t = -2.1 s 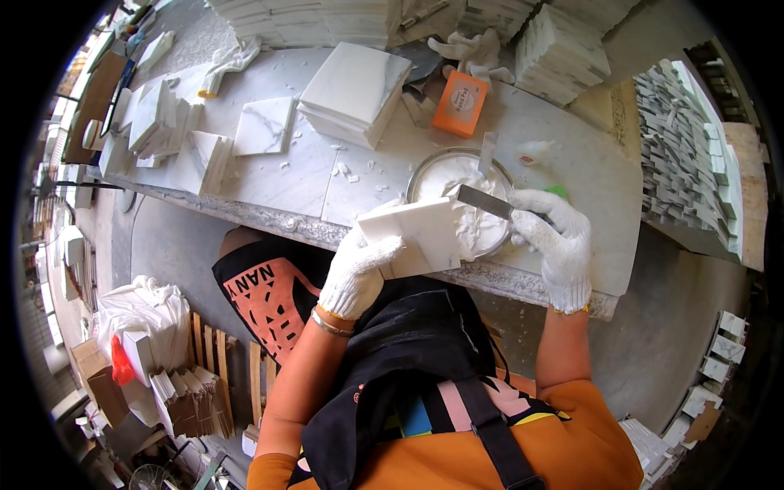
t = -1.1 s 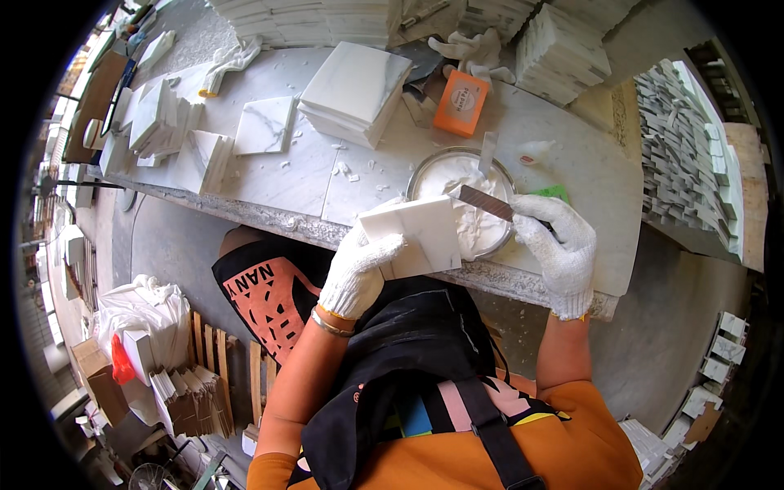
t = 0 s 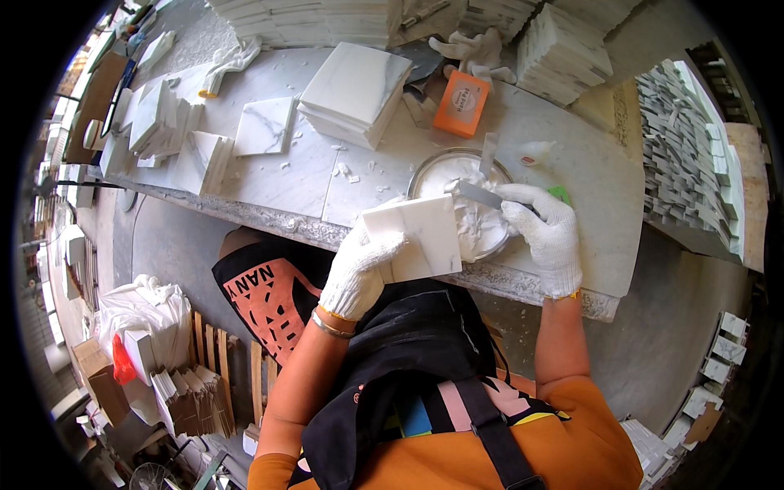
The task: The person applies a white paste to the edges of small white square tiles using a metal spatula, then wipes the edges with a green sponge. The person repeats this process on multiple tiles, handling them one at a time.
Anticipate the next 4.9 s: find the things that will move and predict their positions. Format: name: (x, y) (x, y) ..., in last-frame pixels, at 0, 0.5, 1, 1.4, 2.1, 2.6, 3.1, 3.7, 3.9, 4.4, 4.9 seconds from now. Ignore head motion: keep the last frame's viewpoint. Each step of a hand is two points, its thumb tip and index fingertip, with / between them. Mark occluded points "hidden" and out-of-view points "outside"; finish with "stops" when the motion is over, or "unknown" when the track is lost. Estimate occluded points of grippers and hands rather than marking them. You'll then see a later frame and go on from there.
flat metal spatula blade: (483, 195) (486, 199) (488, 198) (491, 195) (488, 205) (496, 206) (485, 220) stops
small translucent glue bottle: (538, 153) (538, 153) (538, 153) (538, 153) (538, 153) (538, 153) (538, 153) (538, 153) (546, 153) (516, 208) (509, 218)
right hand: (510, 209)/(504, 193) (518, 216)/(513, 198) (519, 219)/(517, 200) (521, 217)/(518, 199) (521, 219)/(516, 201) (527, 216)/(521, 201) (543, 211)/(555, 184) (531, 164)/(546, 134) (535, 166)/(543, 147) (513, 223)/(515, 191) (507, 231)/(510, 201)

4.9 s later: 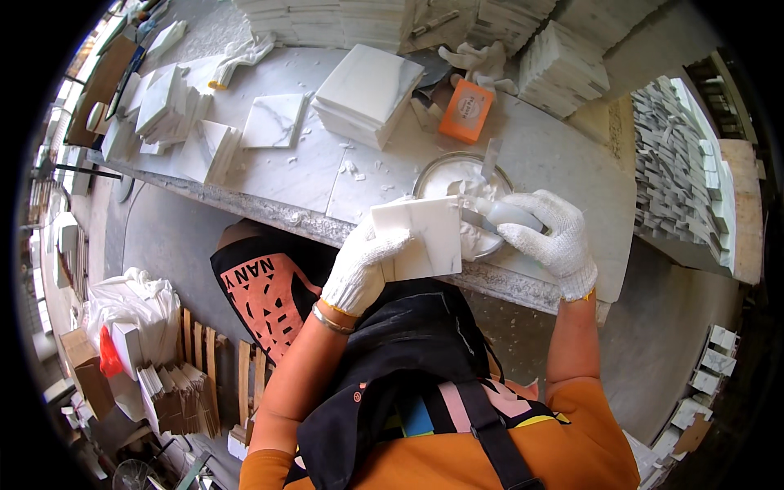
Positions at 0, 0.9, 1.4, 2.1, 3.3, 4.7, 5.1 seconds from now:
flat metal spatula blade: (480, 222) (480, 222) (480, 222) (480, 222) (480, 222) (487, 203) (489, 204)
small translucent glue bottle: (510, 217) (507, 216) (506, 215) (510, 212) (533, 145) stops
right hand: (506, 231)/(510, 204) (505, 231)/(508, 205) (504, 232)/(507, 203) (506, 228)/(507, 202) (531, 158)/(536, 143) (509, 210)/(502, 200) (513, 216)/(509, 201)

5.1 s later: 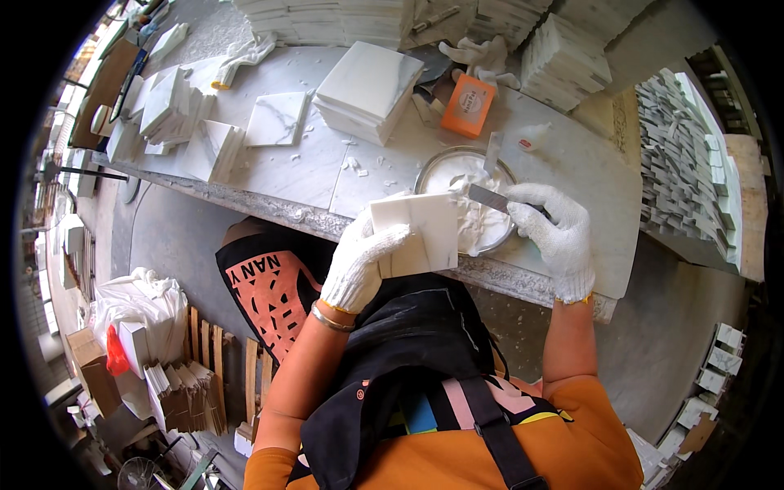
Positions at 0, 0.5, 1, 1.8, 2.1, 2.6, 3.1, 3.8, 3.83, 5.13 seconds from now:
white square marble tile: (415, 235) (413, 235) (424, 212) (373, 170) (347, 100) (374, 99) stops
flat metal spatula blade: (492, 198) (493, 188) (499, 192) (500, 210) (506, 207) (504, 168) (413, 88) (407, 89) (407, 89) (412, 97)
left hand: (403, 230)/(406, 201) (401, 230)/(406, 201) (424, 218)/(411, 180) (350, 145)/(363, 131) (348, 66)/(352, 73) (385, 75)/(376, 41) (389, 139)/(361, 68) (387, 136)/(362, 65) (388, 136)/(362, 65) (388, 134)/(366, 71)
right hand: (516, 210)/(512, 195) (525, 203)/(524, 188) (530, 208)/(529, 193) (520, 226)/(517, 208) (533, 223)/(534, 213) (524, 188)/(526, 180) (450, 99)/(441, 86) (443, 100)/(434, 88) (444, 101)/(434, 89) (447, 108)/(436, 93)

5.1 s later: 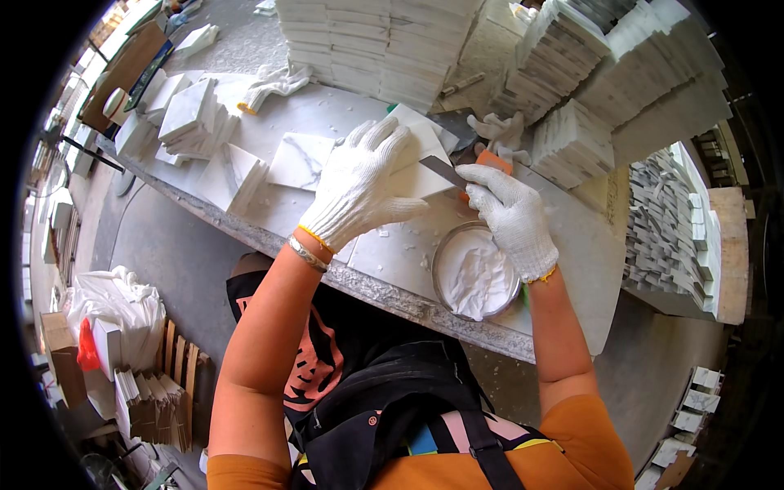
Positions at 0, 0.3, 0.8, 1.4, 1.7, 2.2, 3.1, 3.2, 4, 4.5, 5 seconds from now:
white square marble tile: (410, 165) (412, 164) (411, 165) (409, 164) (411, 164) (409, 165) (409, 165) (409, 165) (404, 162) (401, 271) (364, 247)
flat metal spatula blade: (445, 171) (444, 162) (441, 164) (437, 175) (437, 171) (439, 176) (440, 190) (445, 183) (482, 192) (433, 218) (384, 246)
left hand: (416, 201)/(406, 137) (418, 202)/(408, 134) (415, 203)/(404, 131) (417, 202)/(406, 138) (418, 202)/(405, 136) (418, 203)/(404, 134) (415, 203)/(400, 131) (414, 202)/(400, 130) (416, 197)/(398, 117) (380, 279)/(406, 252) (356, 269)/(367, 240)
right hand: (475, 187)/(467, 171) (474, 181)/(466, 164) (472, 184)/(463, 167) (468, 189)/(458, 174) (468, 189)/(459, 171) (470, 192)/(462, 174) (474, 204)/(465, 185) (477, 199)/(469, 180) (509, 217)/(504, 196) (439, 282)/(442, 266) (404, 254)/(403, 243)

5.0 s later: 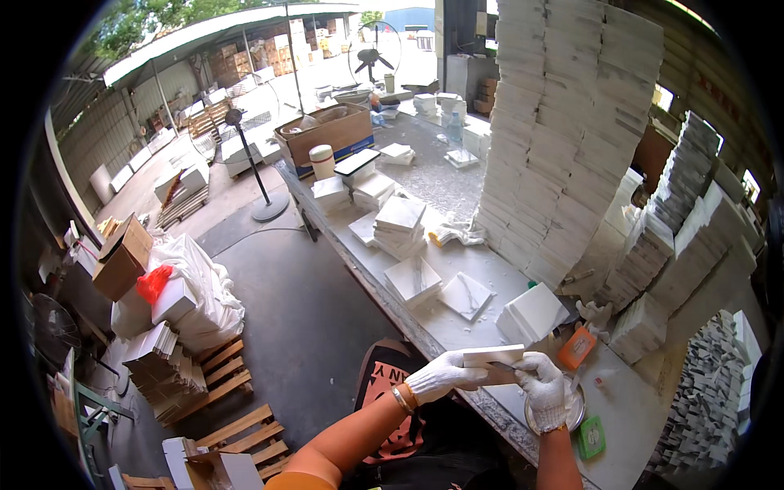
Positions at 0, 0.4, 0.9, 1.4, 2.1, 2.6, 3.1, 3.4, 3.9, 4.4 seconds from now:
flat metal spatula blade: (505, 366) (495, 361) (498, 367) (519, 346) (495, 347) stops
left hand: (485, 371)/(493, 361) (481, 359)/(489, 346) (485, 358)/(490, 349) (486, 355)/(490, 342) (481, 355)/(483, 349) stops
right hand: (514, 376)/(517, 368) (510, 373)/(513, 364) (512, 377)/(514, 367) (537, 353)/(536, 343) (513, 351)/(510, 340) (520, 361)/(516, 350) (517, 350)/(512, 338) stops

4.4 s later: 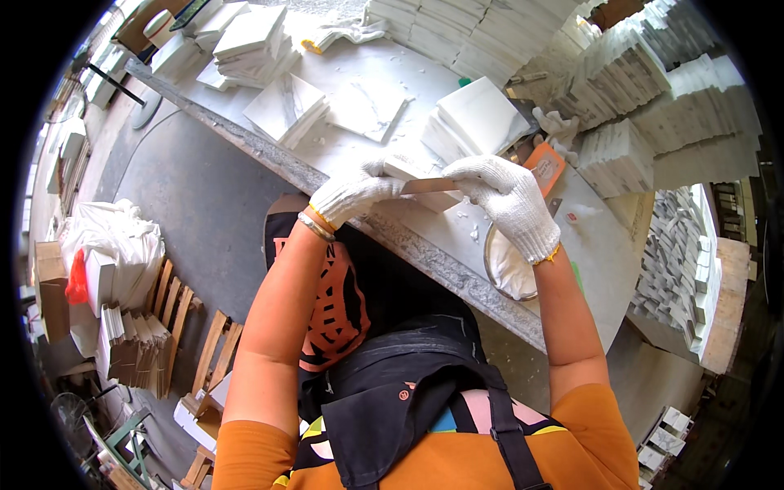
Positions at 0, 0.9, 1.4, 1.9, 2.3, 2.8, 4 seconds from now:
flat metal spatula blade: (430, 185) (430, 189) (426, 183) (422, 185) (409, 174) (424, 177) (430, 183)
right hand: (460, 186)/(452, 171) (461, 192)/(453, 176) (459, 187)/(452, 170) (455, 184)/(448, 170) (446, 176)/(439, 160) (456, 181)/(450, 164) (463, 190)/(458, 173)

